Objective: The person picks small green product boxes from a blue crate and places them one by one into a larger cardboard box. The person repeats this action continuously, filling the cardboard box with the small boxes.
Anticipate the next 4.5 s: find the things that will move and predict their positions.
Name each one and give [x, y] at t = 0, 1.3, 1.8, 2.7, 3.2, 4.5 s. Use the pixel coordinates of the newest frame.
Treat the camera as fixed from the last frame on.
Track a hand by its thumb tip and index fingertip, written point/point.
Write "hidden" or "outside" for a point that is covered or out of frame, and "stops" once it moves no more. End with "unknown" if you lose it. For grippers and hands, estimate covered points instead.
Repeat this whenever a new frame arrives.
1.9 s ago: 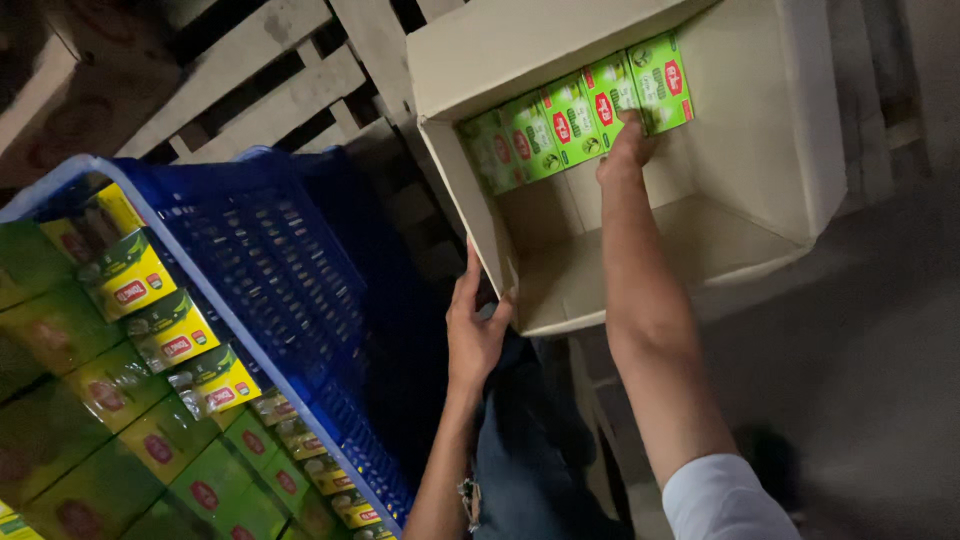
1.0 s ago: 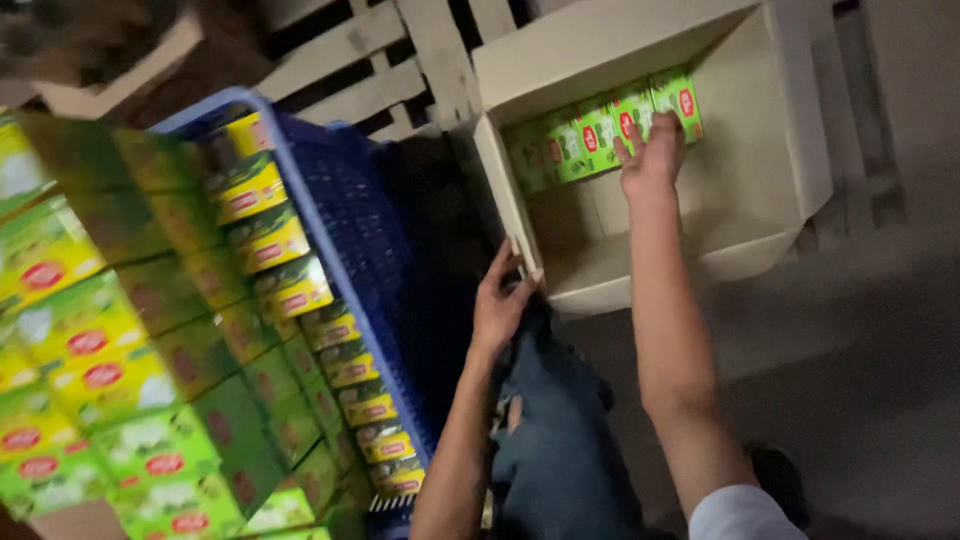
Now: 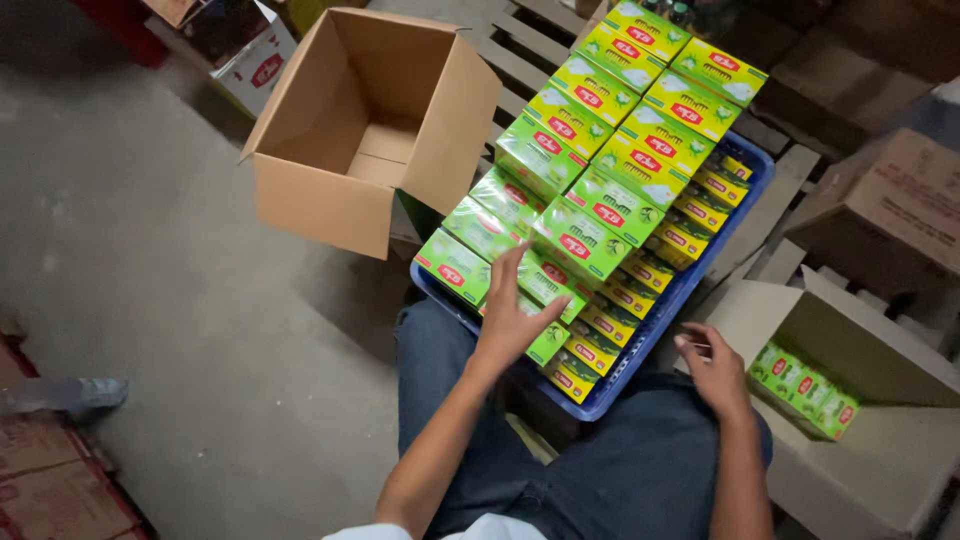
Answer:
small green tea box: [582, 240] [667, 301] [761, 353] [796, 441] [773, 448] [781, 434]
left hand: [569, 301]/[530, 245] [674, 361]/[665, 275] [750, 374]/[768, 307] [722, 400]/[741, 380] [722, 400]/[747, 373] [748, 384]/[749, 367]
right hand: [677, 336]/[684, 322] [677, 348]/[697, 313] [737, 383]/[748, 360] [772, 447]/[788, 440] [762, 462]/[767, 456] [754, 420]/[758, 421]

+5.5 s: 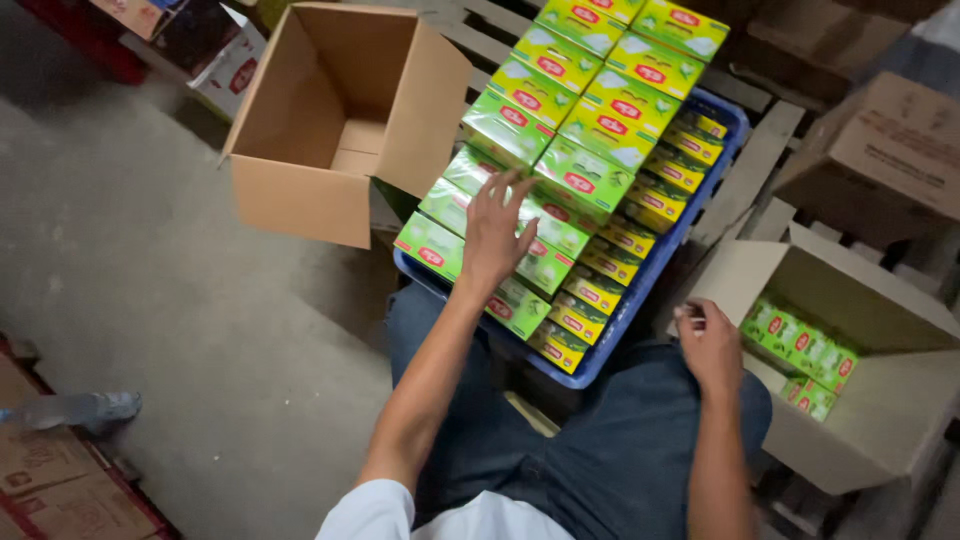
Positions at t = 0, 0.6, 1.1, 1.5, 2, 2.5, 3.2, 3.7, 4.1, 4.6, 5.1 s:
small green tea box: [582, 175] [601, 195] [634, 225] [740, 276] [813, 335] [780, 392] [795, 385] stops
left hand: [538, 222]/[538, 181] [568, 221]/[582, 153] [579, 231]/[623, 184] [684, 272]/[748, 239] [784, 325]/[814, 283] [735, 356]/[760, 319] [739, 360]/[759, 325] [736, 359]/[759, 324] [734, 352]/[755, 321] [774, 341]/[782, 315] [672, 298]/[682, 253]
right hand: [678, 311]/[687, 301] [666, 315]/[674, 303] [675, 307]/[695, 285] [724, 318]/[775, 274] [789, 370]/[828, 336] [763, 392]/[780, 389] [774, 398]/[811, 401] [769, 402]/[798, 408] [767, 401]/[790, 415] [803, 351]/[796, 338] [714, 318]/[701, 300]

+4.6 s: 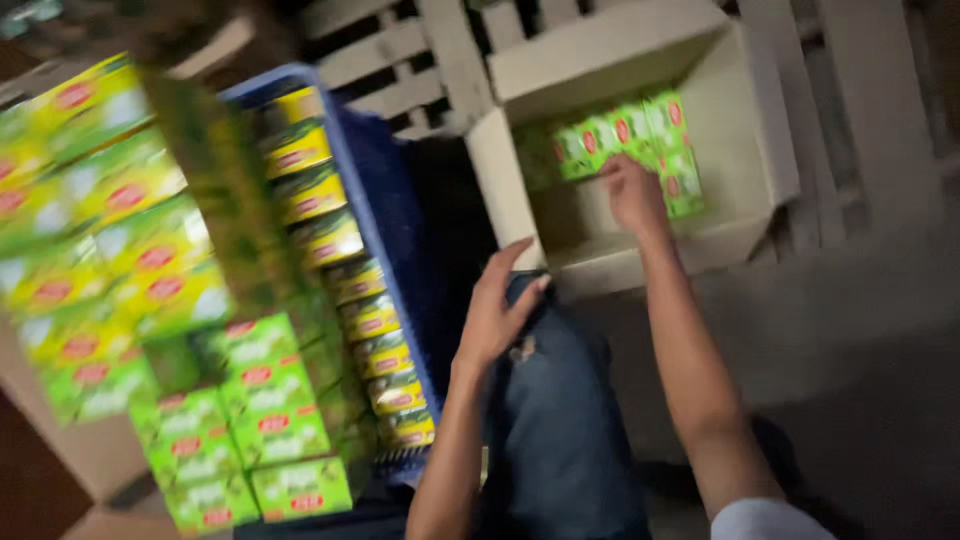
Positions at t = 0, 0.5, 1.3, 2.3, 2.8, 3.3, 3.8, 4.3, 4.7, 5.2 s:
small green tea box: [98, 387] [98, 387] [112, 370] [115, 402] [333, 335] [478, 251] [617, 185] [619, 202] stops
left hand: [546, 283]/[533, 243] [351, 475]/[308, 432] [195, 376]/outside [193, 418]/outside [391, 388]/[232, 362] [514, 316]/[435, 246] [558, 248]/[528, 187] [575, 248]/[559, 195] [576, 253]/[557, 203] [582, 255]/[562, 204]
right hand: [618, 183]/[602, 175] [496, 285]/[473, 277] [509, 277]/[501, 254] [469, 283]/[467, 264] [390, 361]/[376, 283] [500, 290]/[511, 221] [609, 202]/[648, 179] [609, 209]/[636, 199] stops

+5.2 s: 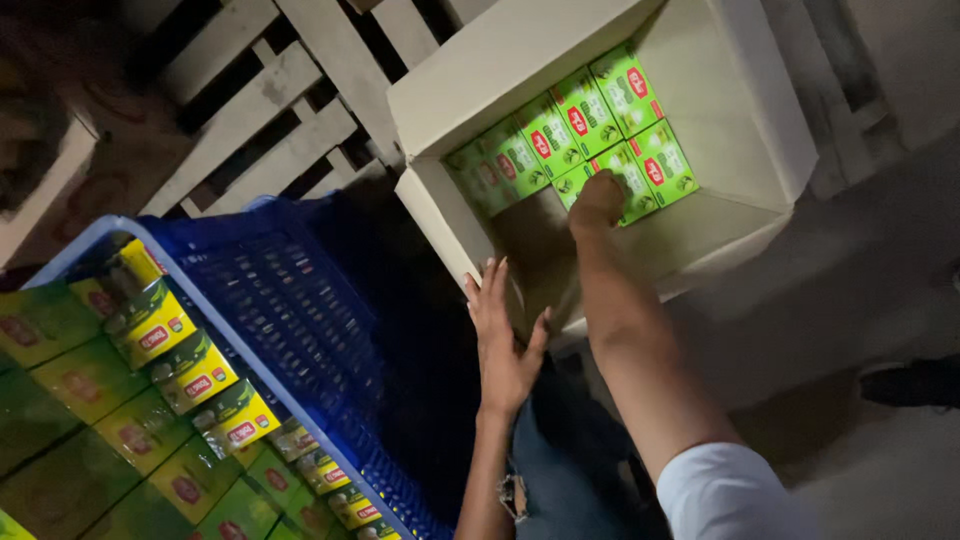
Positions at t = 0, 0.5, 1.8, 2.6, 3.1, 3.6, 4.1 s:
open pale cardboard box: [603, 162] [592, 164] [561, 163] [546, 167] [554, 175] [594, 157] [594, 157]
left hand: [548, 318]/[506, 264] [482, 276]/[431, 238] [484, 292]/[432, 253] [516, 300]/[467, 259] [508, 324]/[462, 290] outside outside
right hand: [583, 196]/[599, 187] [685, 175]/[717, 147] [701, 170]/[695, 111] [697, 159]/[740, 120] [660, 248]/[691, 245] [503, 516]/[483, 491] outside

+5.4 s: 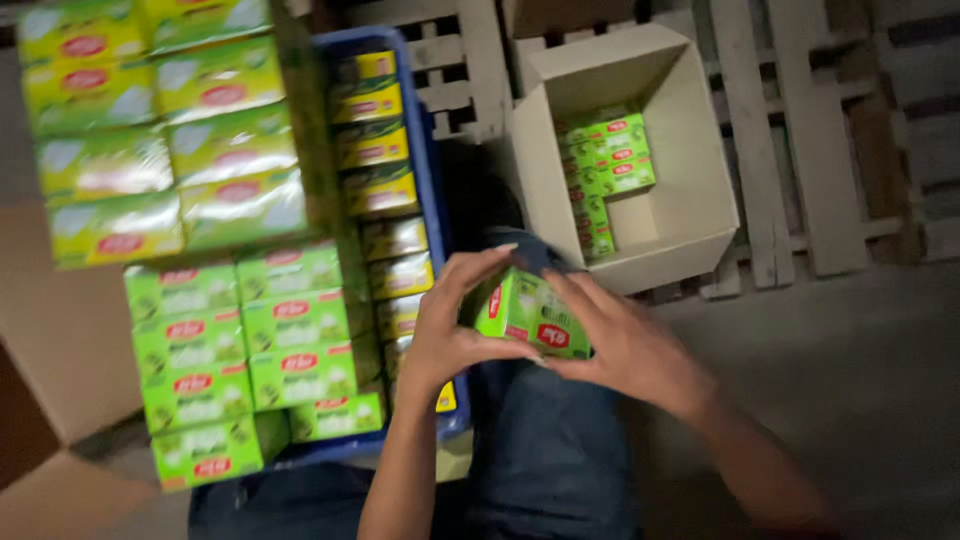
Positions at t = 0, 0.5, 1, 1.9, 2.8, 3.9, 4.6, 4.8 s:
small green tea box: [535, 316] [642, 186] [638, 202] [624, 213] [638, 195] stops
small green tea box: [209, 453] hidden hidden hidden hidden [227, 419] [277, 388] [136, 538]
left hand: [544, 365]/[507, 252] [608, 219]/[602, 173] [587, 236]/[588, 223] [591, 239]/[590, 220] [596, 248]/[598, 219] [341, 396]/[221, 345] [368, 370]/[251, 334] [297, 437]/[137, 480]
right hand: [545, 368]/[542, 276] [642, 232]/[634, 178] [633, 208]/[622, 195] [626, 214]/[612, 198] [618, 209]/[605, 196] [586, 300]/[586, 296] [624, 310]/[623, 304] [476, 247]/[469, 239]

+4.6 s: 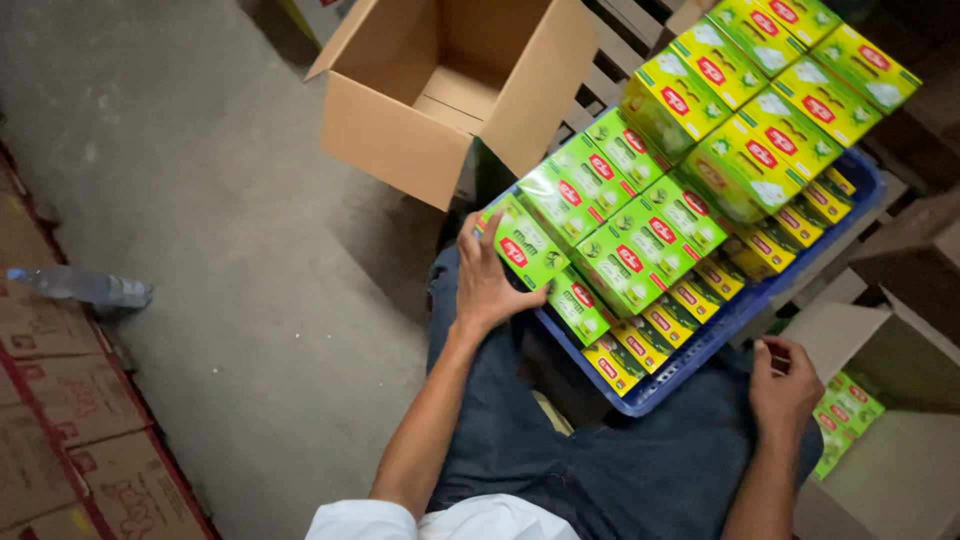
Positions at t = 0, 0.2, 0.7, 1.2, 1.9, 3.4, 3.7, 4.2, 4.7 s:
small green tea box: [523, 245] [423, 292] [632, 263] [782, 197] [770, 306] stops
left hand: [543, 287]/[493, 217] [485, 307]/[396, 276] [661, 317]/[615, 241] [759, 272]/[783, 176] [751, 248]/[760, 230] [757, 248]/[759, 238] [758, 246]/[758, 237] [756, 250]/[757, 239] [729, 238]/[729, 223]
right hand: [754, 338]/[754, 334] [653, 232]/[648, 225] [623, 305]/[645, 238] [759, 246]/[797, 196] [776, 307]/[763, 288] [750, 305]/[748, 265] [756, 298]/[766, 253] [735, 296]/[768, 259] [717, 260]/[725, 253]

